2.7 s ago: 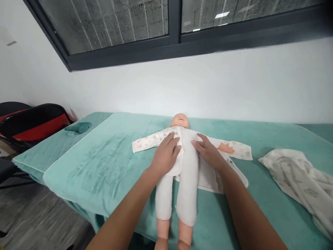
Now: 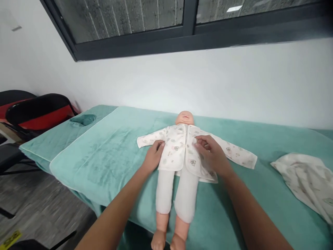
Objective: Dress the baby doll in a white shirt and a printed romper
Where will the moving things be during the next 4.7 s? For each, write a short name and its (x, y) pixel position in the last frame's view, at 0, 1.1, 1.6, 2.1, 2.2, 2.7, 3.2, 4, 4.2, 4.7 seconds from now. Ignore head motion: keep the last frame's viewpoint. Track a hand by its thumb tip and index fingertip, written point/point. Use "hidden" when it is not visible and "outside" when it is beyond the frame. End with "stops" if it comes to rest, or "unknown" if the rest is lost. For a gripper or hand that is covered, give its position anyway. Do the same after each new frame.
white baby shirt: (181, 147) (189, 133) stops
printed romper pants: (308, 182) (308, 182) (269, 211) outside outside outside hidden hidden hidden hidden
left hand: (163, 145)/(166, 146) (169, 141)/(171, 138) (167, 204)/(168, 186) (175, 207)/(176, 189) (173, 209)/(175, 191) outside/(175, 228) (86, 211)/(90, 191) outside/(135, 218) (130, 215)/(152, 200) (135, 233)/(152, 196)
right hand: (197, 144)/(196, 139) (234, 164)/(237, 154) unknown

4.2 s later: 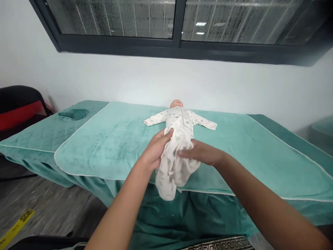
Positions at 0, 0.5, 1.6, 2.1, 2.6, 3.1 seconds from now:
printed romper pants: (175, 160) (180, 163) (184, 171) (189, 163) (191, 156) (184, 143)
left hand: (175, 129)/(178, 132) (176, 140)/(175, 135) (182, 159)/(183, 155) (189, 149)/(189, 149) (198, 142)/(198, 139) (192, 124)/(189, 124)

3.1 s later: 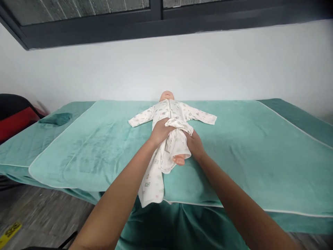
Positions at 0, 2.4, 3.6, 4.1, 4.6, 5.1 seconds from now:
printed romper pants: (166, 154) (161, 147) (161, 153) (163, 151) (166, 166) (165, 173)
left hand: (177, 127)/(175, 127) (156, 129)/(161, 130) (155, 133)/(160, 133) (156, 140)/(161, 136) (159, 163)/(155, 159) (158, 173)/(154, 170)

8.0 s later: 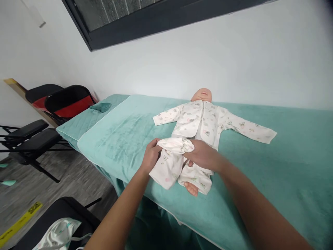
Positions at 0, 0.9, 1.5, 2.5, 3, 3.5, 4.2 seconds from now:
white baby shirt: (200, 120) (200, 120) (200, 120) (199, 117) (200, 113) (217, 125) (217, 114)
printed romper pants: (177, 163) (180, 162) (180, 161) (187, 162) (187, 162) (187, 162) (187, 170)
left hand: (166, 148)/(163, 147) (167, 137)/(167, 134) (166, 140)/(168, 138) (186, 137)/(189, 127) (187, 127)/(186, 128) (159, 128)/(158, 126) (170, 153)/(172, 152)
right hand: (182, 155)/(181, 156) (179, 155)/(176, 145) (180, 151)/(179, 152) (203, 123)/(205, 130) (206, 126)/(207, 133) (258, 132)/(268, 139) (200, 167)/(202, 165)

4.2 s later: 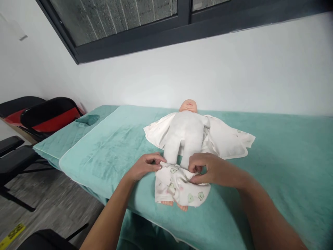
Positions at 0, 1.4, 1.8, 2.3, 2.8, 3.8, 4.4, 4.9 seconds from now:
printed romper pants: (180, 185) (183, 162) (184, 162) (185, 161) (187, 165) (185, 166) (185, 165) (185, 162)
left hand: (162, 167)/(165, 165) (171, 129)/(171, 131) (169, 141)/(172, 135) (172, 133)/(170, 133) (173, 131)/(172, 129) (170, 128)/(168, 127) (173, 126)/(172, 128) (173, 117)/(171, 118)
right hand: (192, 179)/(194, 177) (198, 128)/(202, 133) (203, 139)/(201, 138) (200, 134)/(207, 134) (201, 134)/(204, 129) (205, 126)/(205, 132) (198, 127)/(200, 129) (197, 115)/(203, 119)

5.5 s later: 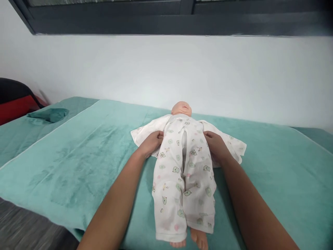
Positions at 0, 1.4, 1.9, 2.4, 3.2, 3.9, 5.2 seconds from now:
right hand: (199, 136)/(199, 139) (197, 140)/(194, 133) (196, 137)/(196, 135) unknown

